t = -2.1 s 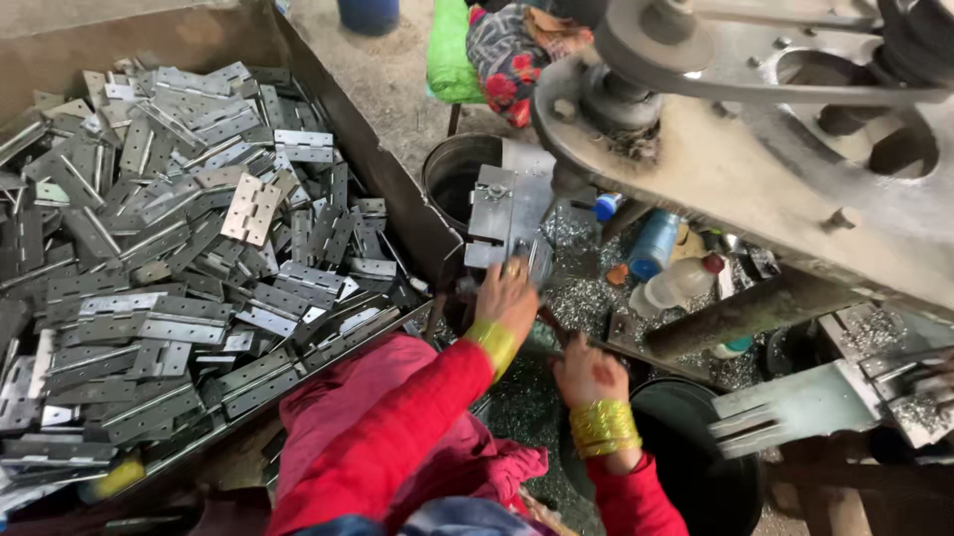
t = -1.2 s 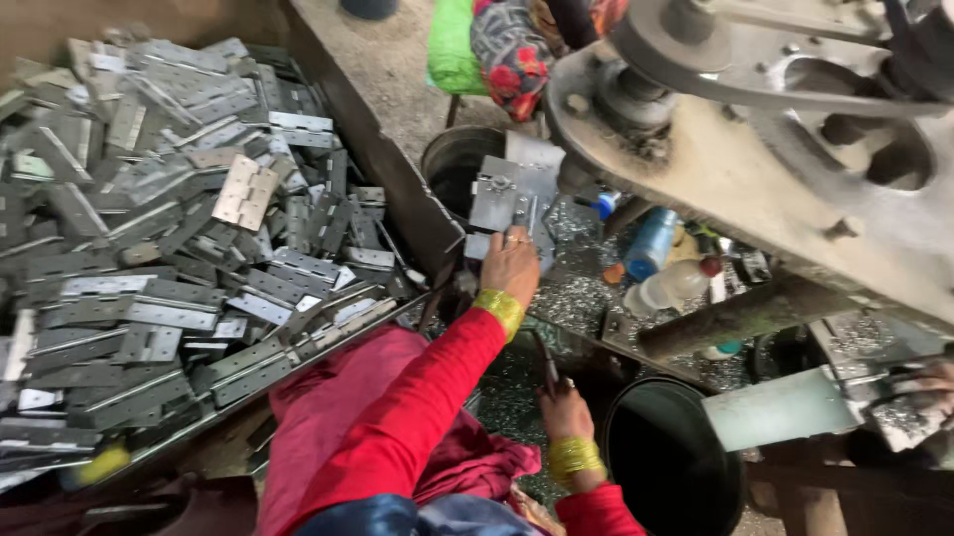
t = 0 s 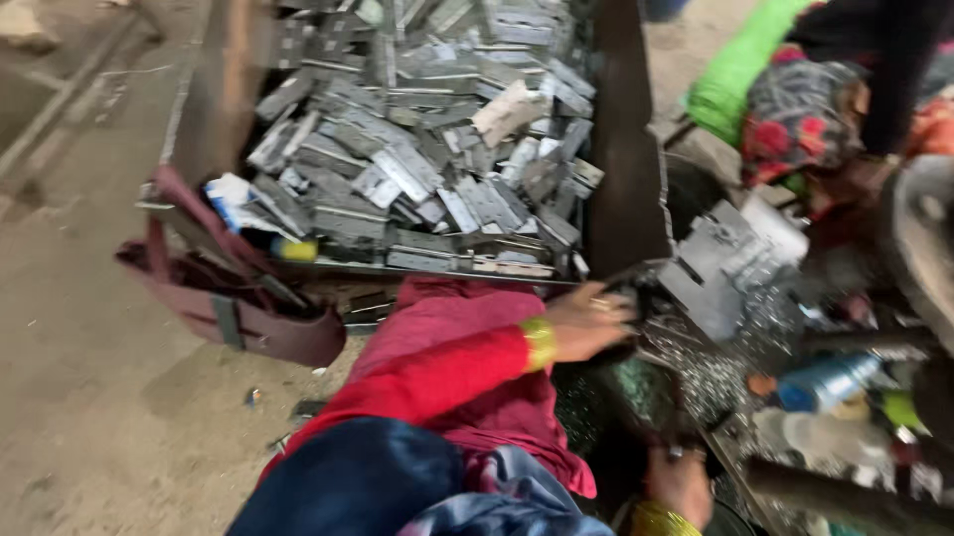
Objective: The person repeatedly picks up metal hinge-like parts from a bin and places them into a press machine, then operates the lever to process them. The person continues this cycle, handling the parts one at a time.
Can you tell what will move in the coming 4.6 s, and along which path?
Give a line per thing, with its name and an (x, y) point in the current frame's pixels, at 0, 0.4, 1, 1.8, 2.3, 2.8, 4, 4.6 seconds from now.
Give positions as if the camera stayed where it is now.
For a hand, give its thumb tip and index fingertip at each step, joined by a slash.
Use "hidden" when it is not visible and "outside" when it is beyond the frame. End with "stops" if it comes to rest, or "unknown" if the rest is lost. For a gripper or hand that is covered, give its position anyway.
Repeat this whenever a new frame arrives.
curved metal press lever: (671, 399) (697, 376) (684, 381) (670, 385) (646, 406) (648, 398) (640, 412) (677, 390)
steel hinge: hidden (406, 164) (423, 172) (722, 266) (736, 252) (742, 250) (725, 249) (726, 304)
left hand: (606, 336)/(625, 333) (411, 180)/(423, 150) (414, 181)/(418, 168) (677, 328)/(668, 322) (684, 311)/(681, 300) (679, 314)/(683, 300) (703, 291)/(705, 277) (703, 321)/(706, 319)
right hand: (651, 436)/(682, 450) (699, 420)/(725, 427) (670, 413)/(690, 421) (619, 417)/(661, 406) (619, 424)/(638, 430) (616, 427)/(627, 440) (625, 427)/(646, 431) (675, 414)/(686, 417)

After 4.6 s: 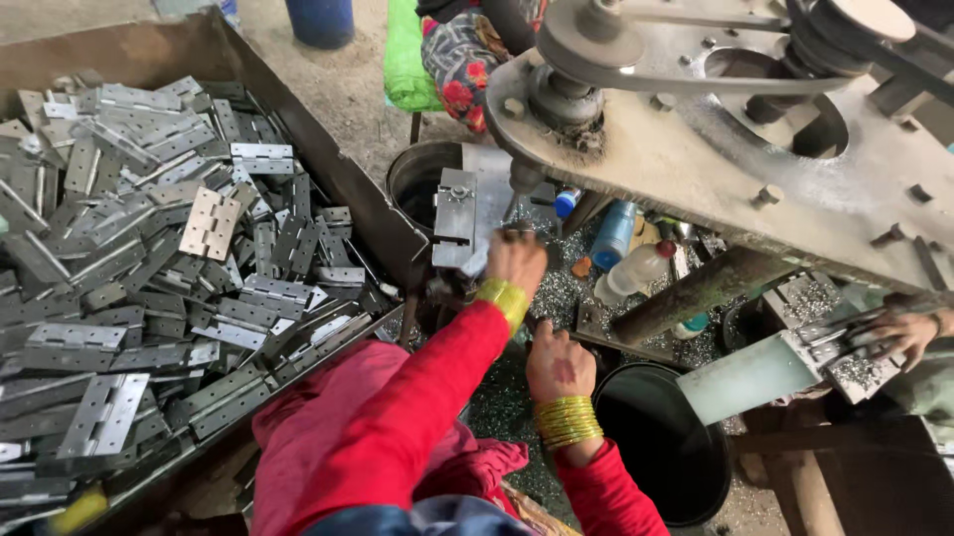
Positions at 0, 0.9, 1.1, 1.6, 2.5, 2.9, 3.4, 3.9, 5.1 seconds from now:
curved metal press lever: (529, 323) (523, 341) (522, 356) (526, 354) (532, 355) (533, 319) (500, 300) (496, 306) (522, 315)
steel hinge: (514, 234) (493, 238) (490, 237) (486, 218) (486, 199) hidden hidden hidden hidden
steel hinge: hidden hidden hidden hidden hidden (325, 301) (387, 298) (455, 294) (488, 248)
left hand: (511, 258)/(512, 254) (502, 265)/(491, 261) (494, 263)/(487, 256) (497, 252)/(491, 248) (500, 242)/(492, 212) (359, 304)/(349, 291) (341, 277)/(339, 255) (442, 312)/(449, 291) (493, 294)/(490, 282)
right hand: (541, 341)/(549, 336) (528, 369)/(542, 346) (522, 379)/(539, 368) (526, 387)/(543, 389) (528, 384)/(545, 385) (542, 351)/(561, 347) (507, 330)/(517, 330) (484, 331)/(489, 303) (499, 358)/(529, 322)

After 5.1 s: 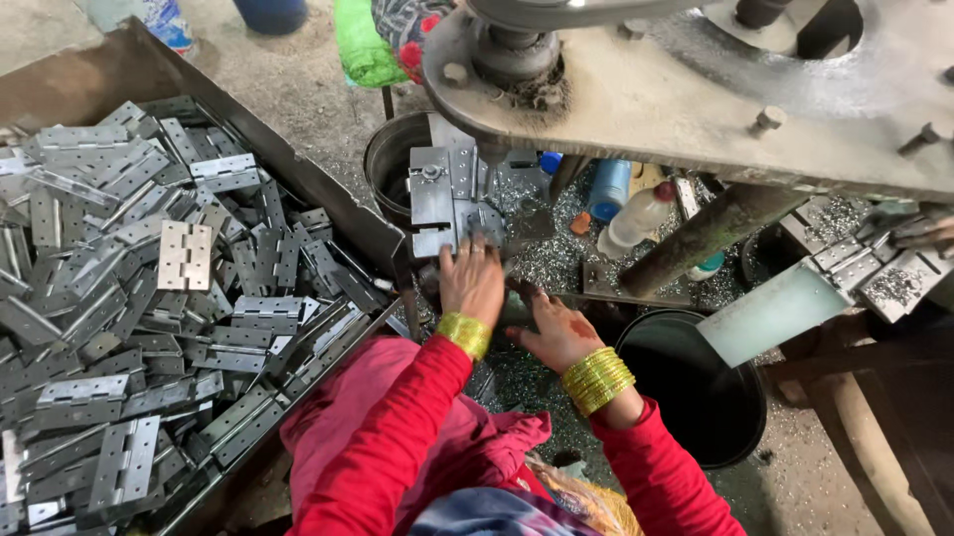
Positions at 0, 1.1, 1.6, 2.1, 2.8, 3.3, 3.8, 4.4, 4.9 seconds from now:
curved metal press lever: (522, 289) (528, 326) (528, 321) (517, 319) (518, 290) (519, 292) (529, 307) (533, 324) (535, 334)
steel hinge: (477, 223) (466, 175) (460, 170) (453, 182) (479, 219) (473, 211) (476, 214) (477, 201) (468, 181)
left hand: (490, 270)/(486, 258) (477, 228)/(470, 220) (466, 223)/(462, 208) (459, 207)/(458, 196) (481, 225)/(476, 222) (498, 238)/(474, 223) (487, 240)/(476, 231) (491, 229)/(477, 225) (480, 211)/(469, 191)
right hand: (505, 337)/(531, 293) (536, 357)/(550, 347) (526, 362)/(544, 354) (519, 343)/(547, 315) (517, 298)/(544, 285) (525, 321)/(546, 300) (530, 353)/(550, 344) (544, 349)/(562, 342) (540, 353)/(554, 343)

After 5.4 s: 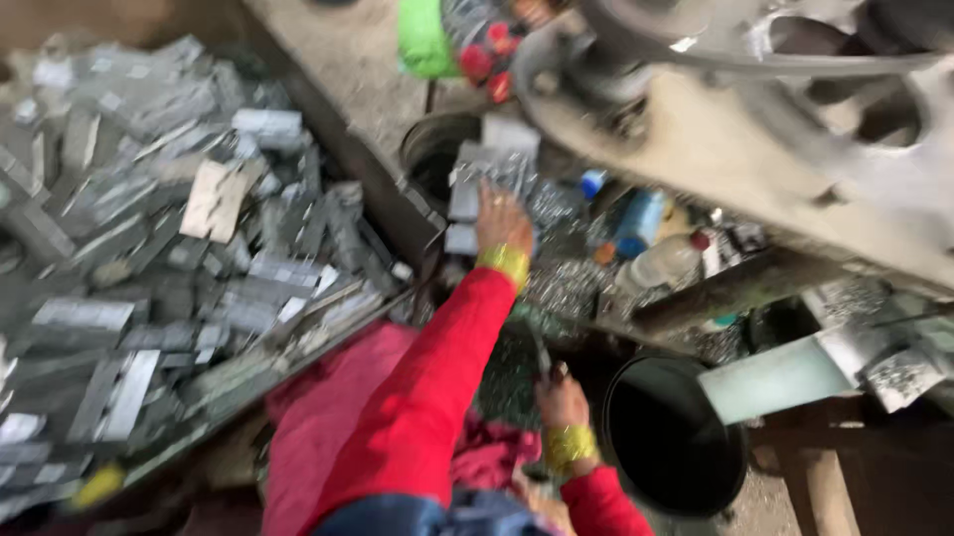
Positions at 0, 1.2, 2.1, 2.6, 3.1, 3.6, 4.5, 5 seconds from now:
curved metal press lever: (538, 345) (512, 283) (525, 304) (527, 320) (528, 332) (523, 352) (520, 301) (520, 307)
steel hinge: hidden (275, 258) (506, 221) (506, 206) (499, 183) (498, 187) (510, 215) (506, 230)
left hand: (523, 221)/(518, 219) (266, 238)/(244, 247) (509, 251)/(495, 254) (504, 247)/(497, 235) (499, 224)/(494, 210) (499, 214)/(495, 200) (511, 242)/(525, 221) (500, 261)/(501, 230)
right hand: (541, 376)/(551, 381) (528, 311)/(536, 298) (516, 355)/(546, 330) (524, 369)/(544, 371) (527, 371)/(541, 365) (519, 379)/(536, 364) (515, 330)/(536, 315) (514, 343)/(540, 333)

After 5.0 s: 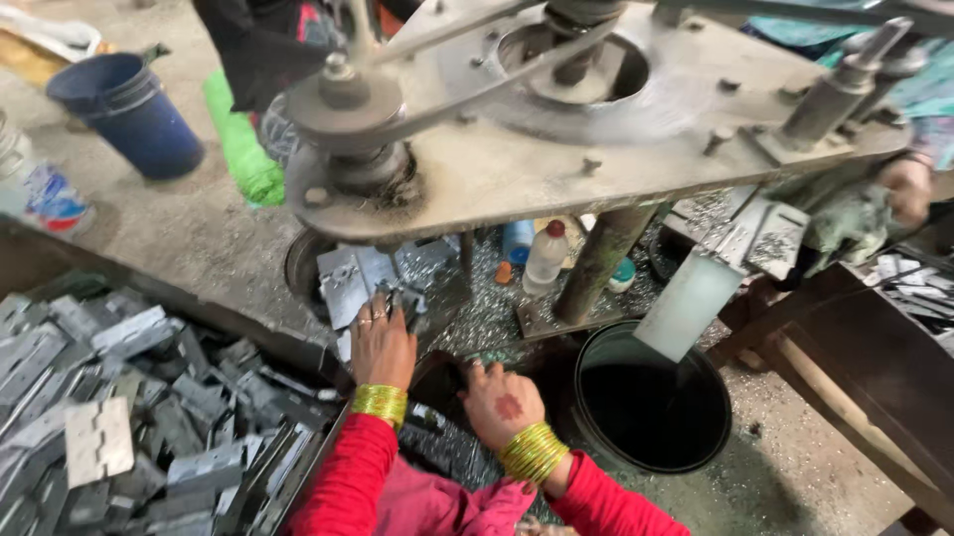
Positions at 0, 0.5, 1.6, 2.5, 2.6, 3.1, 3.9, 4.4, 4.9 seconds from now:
curved metal press lever: (450, 365) (471, 362) (485, 364) (489, 365) (493, 373) (492, 358) (454, 346) (468, 351) (475, 354)
steel hinge: (400, 305) (416, 314) (400, 289) (381, 259) (384, 253) hidden hidden hidden hidden
steel hinge: (207, 464) (207, 464) (207, 464) (207, 464) (207, 464) (207, 464) (212, 457) (380, 272) (379, 260)
left hand: (409, 335)/(397, 307) (446, 344)/(424, 339) (418, 326)/(416, 323) (408, 298)/(401, 289) (405, 291)/(392, 281) (403, 390)/(405, 367) (229, 444)/(233, 434) (418, 313)/(410, 301) (424, 312)/(412, 310)
right hand: (462, 400)/(481, 377) (479, 411)/(498, 380) (502, 411)/(516, 398) (500, 411)/(520, 397) (507, 409)/(523, 397) (508, 385)/(527, 363) (472, 364)/(487, 348) (475, 384)/(485, 349) (490, 394)/(502, 365)

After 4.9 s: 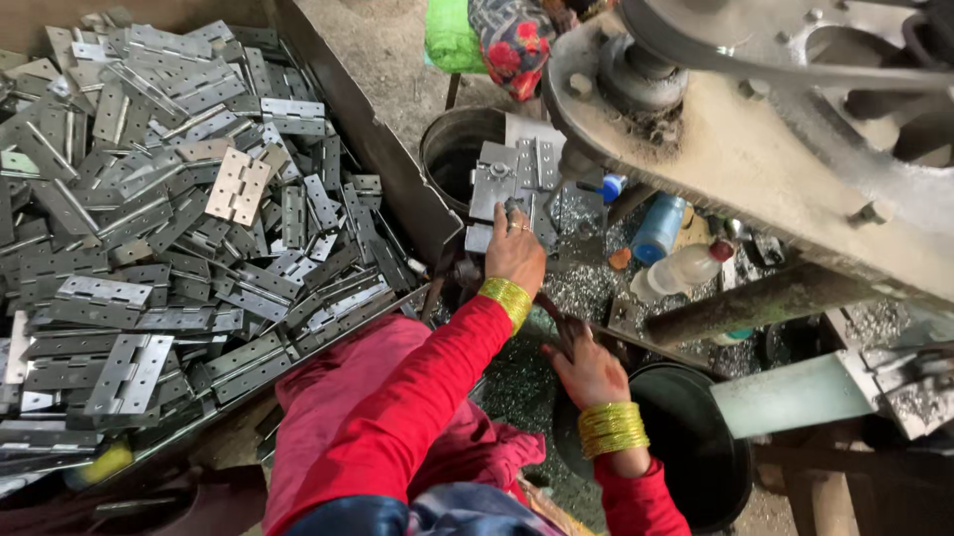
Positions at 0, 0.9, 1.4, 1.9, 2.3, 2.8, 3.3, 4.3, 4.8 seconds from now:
curved metal press lever: (553, 313) (560, 323) (554, 334) (549, 348) (552, 315) (553, 310) (560, 318) stops
steel hinge: (535, 179) (537, 164) (536, 150) (530, 175) (528, 194) (534, 230) (541, 225) (532, 244) (532, 232)
left hand: (535, 249)/(524, 241) (531, 237)/(521, 232) (536, 220)/(528, 200) (535, 217)/(529, 193) (538, 255)/(526, 216) (530, 285)/(523, 233) (574, 238)/(569, 243) (544, 285)/(537, 253) (545, 271)/(543, 244)
right hand: (546, 355)/(569, 338) (551, 367)/(571, 364) (552, 371)/(565, 374) (549, 376)/(572, 368) (553, 360)/(579, 348) (546, 349)/(575, 329) stops

